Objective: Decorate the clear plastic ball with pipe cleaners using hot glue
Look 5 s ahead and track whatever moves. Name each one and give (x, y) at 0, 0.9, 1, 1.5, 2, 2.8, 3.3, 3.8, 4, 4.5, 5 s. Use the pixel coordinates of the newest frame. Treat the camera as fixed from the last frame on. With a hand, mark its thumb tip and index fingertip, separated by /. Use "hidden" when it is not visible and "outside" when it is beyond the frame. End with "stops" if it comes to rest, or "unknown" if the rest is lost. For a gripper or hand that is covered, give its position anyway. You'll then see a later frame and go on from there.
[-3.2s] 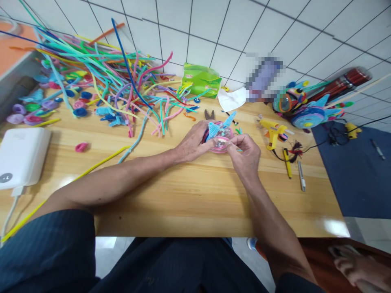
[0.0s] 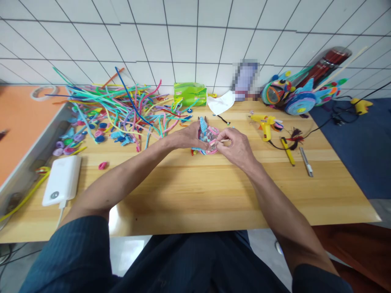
right hand: (218, 143)/(218, 143) (222, 143)/(222, 143) (223, 144)/(222, 144) (219, 144)/(219, 146) (218, 145)/(218, 146) (221, 147)/(216, 148) (218, 149)/(212, 148) stops

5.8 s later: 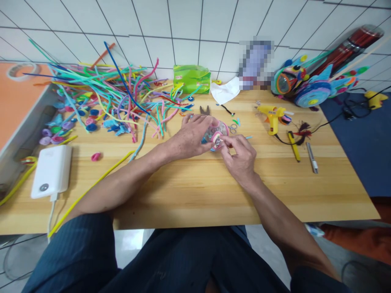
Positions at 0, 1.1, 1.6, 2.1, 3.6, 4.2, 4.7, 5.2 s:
left hand: (213, 143)/(216, 128) (213, 140)/(217, 130) (215, 141)/(215, 136) (213, 140)/(215, 137) (214, 139)/(214, 138) (213, 140)/(215, 136) (210, 142)/(221, 132) (209, 139)/(219, 136)
right hand: (224, 142)/(217, 139) (223, 142)/(217, 139) (224, 142)/(219, 137) (224, 142)/(218, 139) (223, 143)/(218, 139) (231, 139)/(228, 135) (267, 124)/(277, 121) (266, 120)/(270, 120)

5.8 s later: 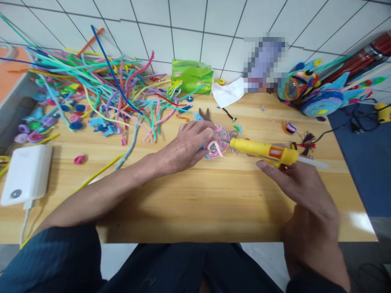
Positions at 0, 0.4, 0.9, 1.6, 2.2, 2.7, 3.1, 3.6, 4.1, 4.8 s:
yellow hot glue gun: (264, 151) (253, 155) (252, 154) (251, 153) (251, 153) (251, 152) (252, 152) stops
left hand: (208, 148)/(216, 143) (209, 148)/(211, 145) stops
right hand: (257, 163)/(255, 158) (251, 164)/(245, 157) (250, 162)/(243, 155) (250, 161)/(243, 153) (251, 160)/(243, 153) (251, 160)/(243, 153) (251, 161)/(244, 154) (251, 162)/(243, 153) (251, 161)/(242, 151) (253, 162)/(247, 155)

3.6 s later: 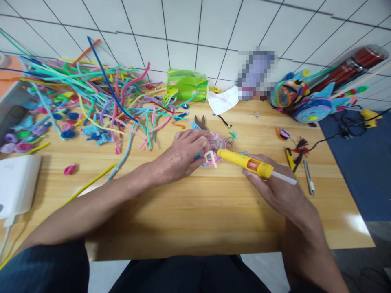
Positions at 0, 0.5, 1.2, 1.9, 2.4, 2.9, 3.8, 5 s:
yellow hot glue gun: (247, 162) (247, 161) (249, 162) (275, 134) (274, 137) stops
right hand: (246, 170)/(238, 161) (246, 169)/(238, 159) (248, 170)/(242, 163) (267, 139)/(270, 136) (231, 163)/(236, 155) (220, 160)/(215, 158) (220, 158)/(213, 155) (221, 161)/(214, 155)

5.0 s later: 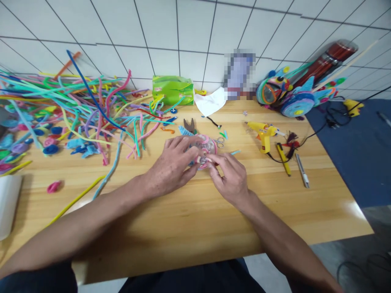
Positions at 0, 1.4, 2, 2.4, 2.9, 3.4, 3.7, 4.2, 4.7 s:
clear plastic ball with pink and blue pipe cleaner decorations: (205, 151) (204, 152) (201, 152) (201, 152) (200, 153) (200, 152) (200, 152) (197, 155) (198, 156)
left hand: (198, 161)/(202, 157) (197, 158)/(203, 156) (197, 158)/(203, 152) (198, 159)/(202, 153) (196, 159)/(202, 153) (197, 159)/(200, 156) (197, 160)/(198, 155) (196, 158)/(194, 154) (194, 157)/(198, 146)
right hand: (211, 162)/(203, 157) (208, 163)/(201, 157) (208, 164)/(204, 161) (210, 162)/(204, 162) (209, 161)/(202, 163) (209, 161)/(204, 164) stops

